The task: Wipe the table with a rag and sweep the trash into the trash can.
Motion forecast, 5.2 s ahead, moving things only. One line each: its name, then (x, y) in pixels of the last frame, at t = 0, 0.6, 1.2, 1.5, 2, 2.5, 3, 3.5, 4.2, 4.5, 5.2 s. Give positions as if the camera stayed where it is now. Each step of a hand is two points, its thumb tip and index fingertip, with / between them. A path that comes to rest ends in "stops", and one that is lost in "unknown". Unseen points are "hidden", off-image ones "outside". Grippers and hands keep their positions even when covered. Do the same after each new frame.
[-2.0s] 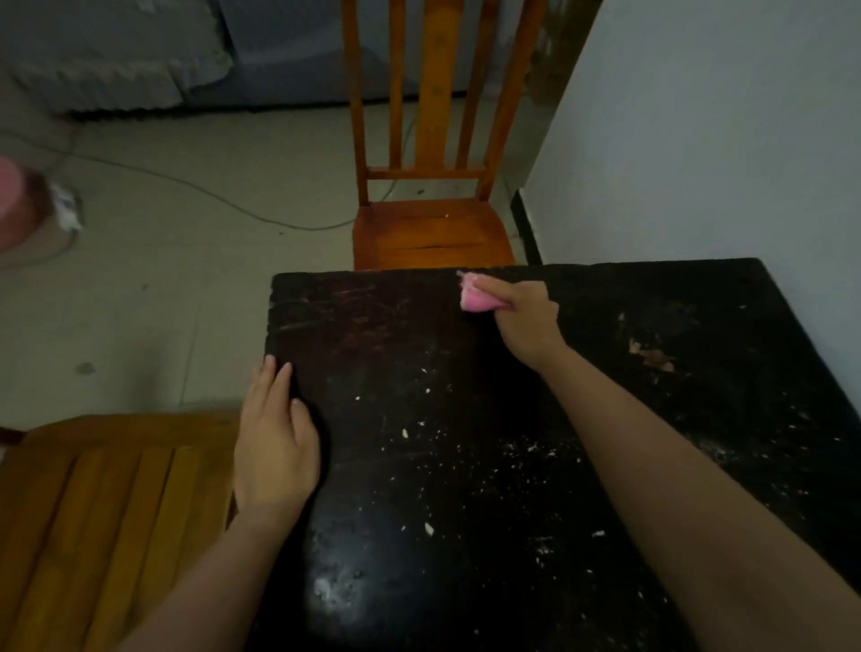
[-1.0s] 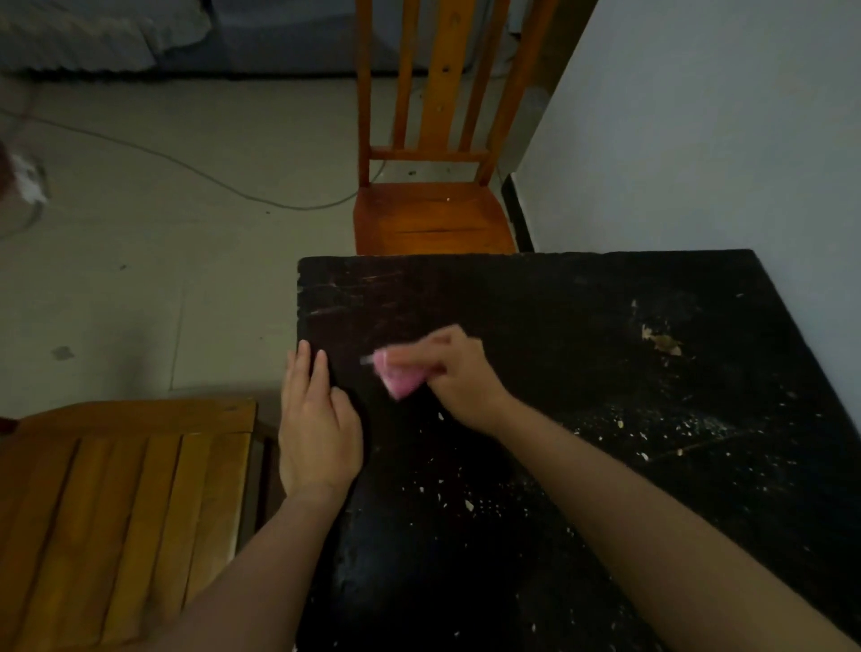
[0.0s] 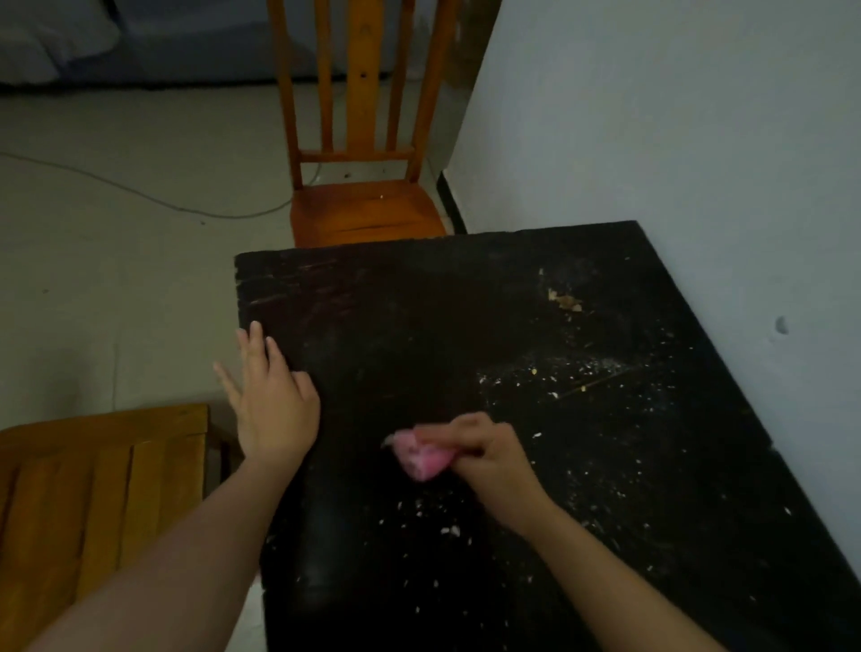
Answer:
pink rag: (422, 454) (715, 320) (680, 380) (668, 310) (627, 410) (571, 351) (562, 321) (519, 462) (476, 511) (465, 346) (643, 406)
pale crumbs: (491, 518) (544, 426) (544, 426) (544, 426) (531, 455) (502, 481) (502, 481) (484, 511) (473, 536) (473, 500) (473, 500)
left hand: (295, 369)/(266, 335) (459, 322)/(446, 292) (461, 325)/(447, 295) (458, 323)/(445, 294) (459, 324)/(446, 297) (457, 323)/(445, 294) (400, 397)/(386, 357) (394, 400)/(384, 362) (395, 408)/(385, 368) (394, 400)/(383, 361) (487, 397)/(475, 358)
right hand: (451, 461)/(414, 434) (713, 329)/(710, 312) (686, 381)/(664, 361) (672, 323)/(666, 297) (634, 416)/(616, 394) (590, 362)/(566, 334) (573, 335)/(558, 310) (539, 459)/(500, 439) (501, 503)/(459, 486) (480, 359)/(463, 326) (650, 414)/(638, 381)

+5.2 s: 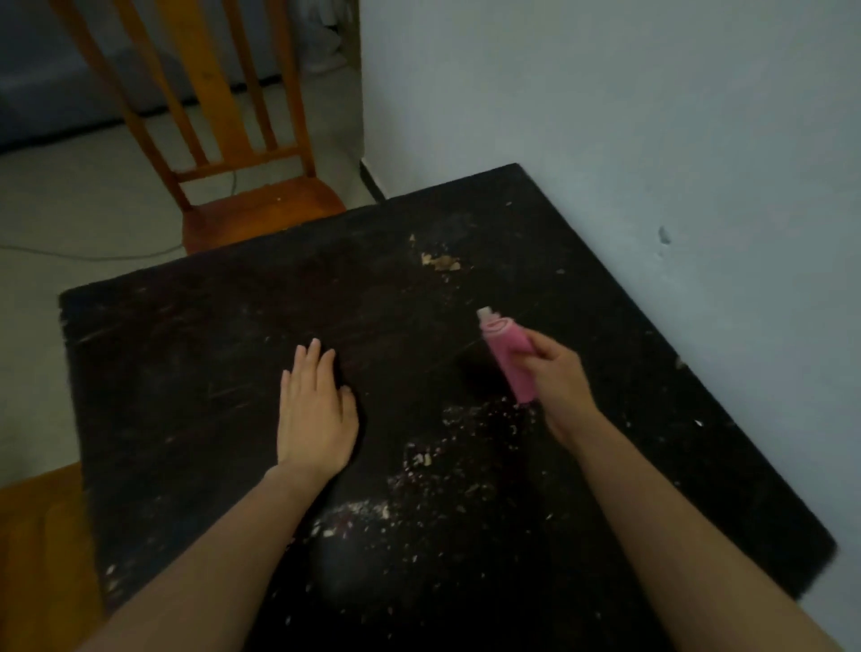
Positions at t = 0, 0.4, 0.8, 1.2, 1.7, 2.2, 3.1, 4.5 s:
pink rag: (509, 352) (650, 315) (577, 405) (554, 367) (532, 344) (456, 459) (566, 361) (607, 494)
pale crumbs: (424, 477) (424, 477) (424, 477) (424, 477) (424, 477) (416, 507) (431, 492) (431, 492)
left hand: (345, 380)/(330, 342) (378, 369)/(360, 335) (377, 371)/(358, 339) (377, 370)/(358, 337) (377, 368)/(356, 336) (376, 370)/(357, 335) (433, 384)/(407, 343) (458, 406)/(428, 355)
right hand: (514, 359)/(502, 327) (641, 317)/(635, 306) (596, 412)/(563, 388) (570, 384)/(548, 349) (545, 359)/(525, 329) (481, 458)/(444, 429) (579, 380)/(558, 347) (623, 508)/(597, 468)

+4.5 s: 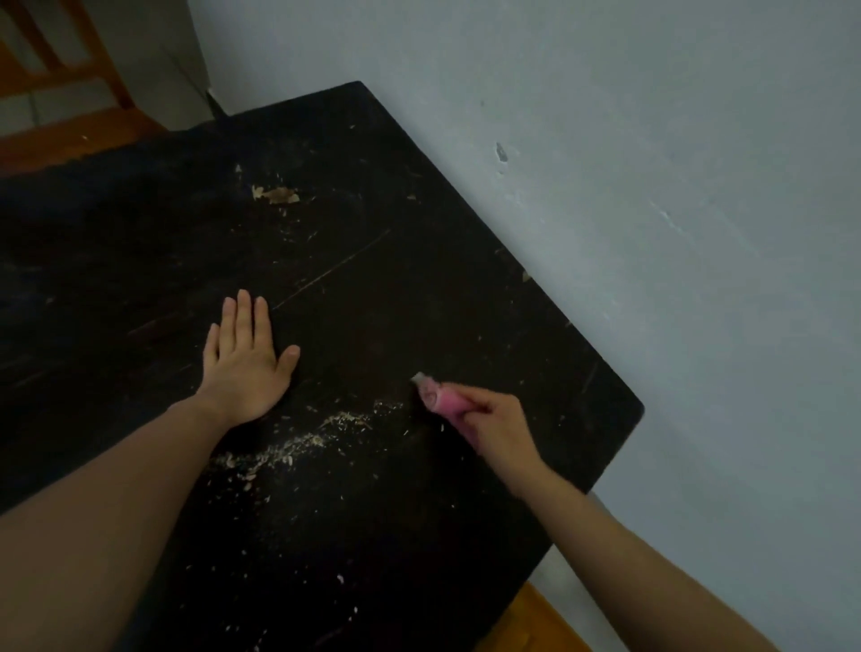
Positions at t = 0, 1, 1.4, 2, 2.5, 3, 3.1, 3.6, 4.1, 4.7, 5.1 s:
pink rag: (449, 403) (587, 358) (503, 425) (454, 481) (464, 497) (475, 413) (468, 407) (335, 554) (359, 412) (328, 376) (217, 598)
pale crumbs: (299, 445) (299, 445) (299, 445) (299, 445) (299, 445) (299, 445) (299, 445) (299, 445) (299, 445) (299, 445) (269, 521)
left hand: (297, 346)/(259, 298) (294, 349)/(257, 304) (294, 352)/(258, 306) (287, 357)/(258, 306) (240, 384)/(241, 338) outside outside outside (3, 620)/outside stops
right hand: (463, 413)/(439, 382) (603, 382)/(593, 348) (503, 429)/(487, 408) (467, 507)/(451, 466) (477, 534)/(470, 492) (475, 431)/(484, 397) (473, 439)/(488, 393) (357, 568)/(319, 533) (380, 424)/(345, 394) (347, 390)/(325, 357) (258, 586)/(192, 574)

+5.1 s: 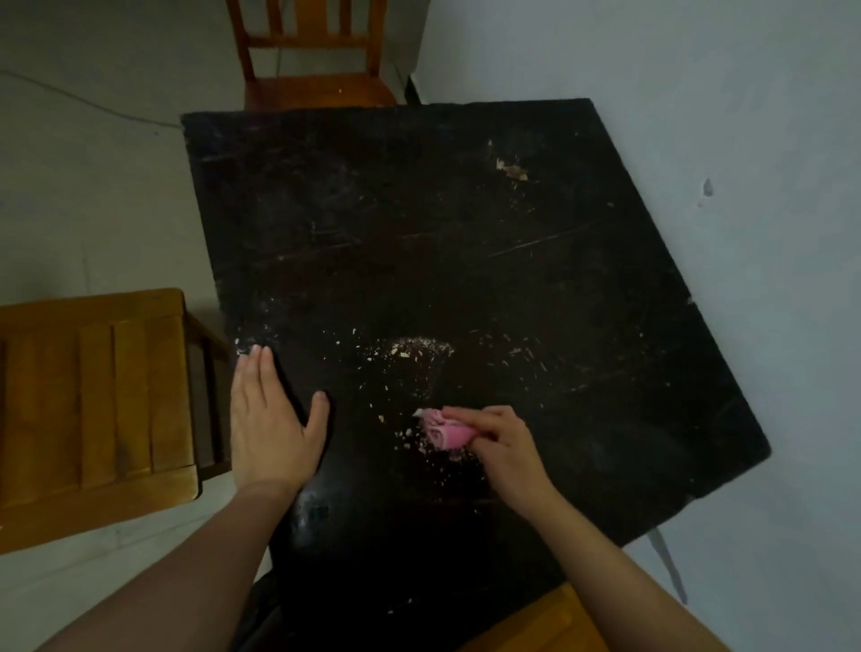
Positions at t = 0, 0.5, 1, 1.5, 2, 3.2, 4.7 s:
pink rag: (448, 432) (403, 364) (358, 288) (359, 385) (243, 326) (405, 410) (577, 452)
pale crumbs: (430, 417) (434, 444) (434, 444) (434, 444) (434, 444) (426, 461) (413, 524)
left hand: (317, 390)/(259, 348) (317, 388)/(257, 346) (315, 385)/(259, 344) (269, 386)/(235, 353) (234, 417)/(265, 410) (265, 455)/(243, 431) (273, 467)/(245, 447)
right hand: (471, 437)/(442, 407) (428, 374)/(396, 348) (377, 301)/(353, 267) (388, 390)/(346, 365) (280, 329)/(228, 312) (438, 418)/(406, 384) (583, 473)/(579, 429)

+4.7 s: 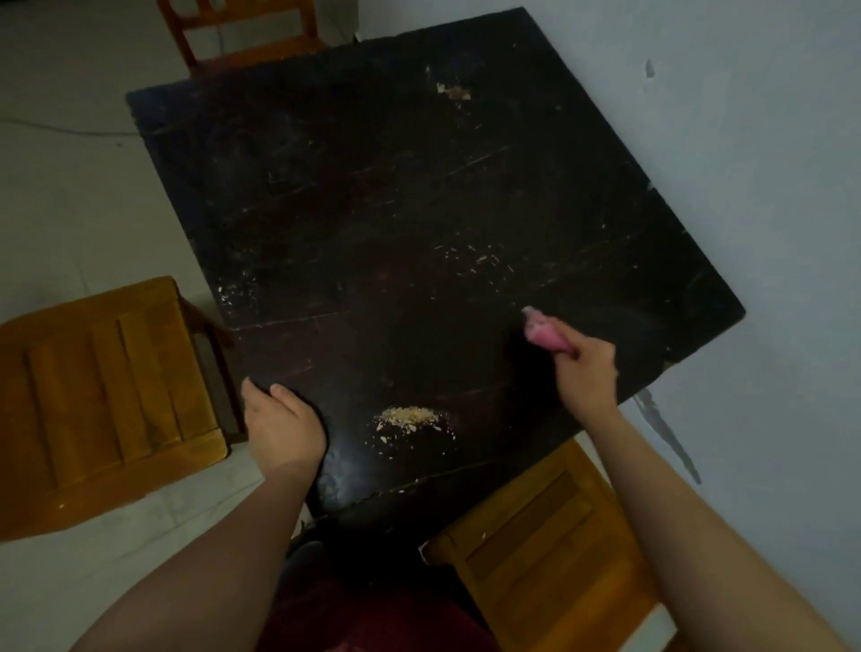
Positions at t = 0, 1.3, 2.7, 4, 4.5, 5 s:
pink rag: (546, 332) (398, 450) outside outside outside outside
pale crumbs: (409, 421) (389, 423) (370, 445) stops
left hand: (272, 385)/(246, 377) (277, 385)/(246, 380) outside outside outside outside
right hand: (555, 350)/(543, 310) (389, 464)/(416, 440) outside outside outside outside

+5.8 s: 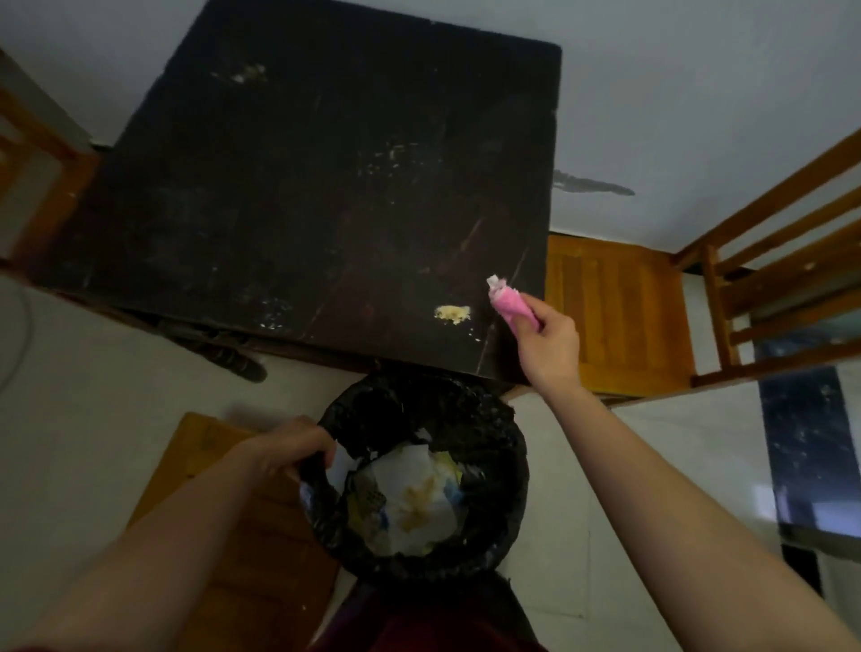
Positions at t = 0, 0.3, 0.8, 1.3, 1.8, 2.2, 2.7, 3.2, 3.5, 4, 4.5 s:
pink rag: (513, 307) (456, 267) (425, 354) (426, 364) (531, 438) (772, 586) outside outside outside outside outside
trash can with black liner: (414, 476) (401, 463) (384, 470) (390, 467) (487, 518) (713, 621) outside outside outside outside outside
left hand: (326, 461)/(322, 456) (315, 441)/(304, 427) (309, 436)/(300, 426) (315, 450)/(303, 441) (405, 484)/(404, 482) (610, 556)/(619, 567) outside (784, 651)/outside outside outside outside
right hand: (519, 310)/(514, 292) (473, 280)/(460, 250) (446, 361)/(425, 335) (454, 378)/(420, 349) (534, 448)/(521, 426) (781, 600)/(760, 576) outside outside outside outside outside

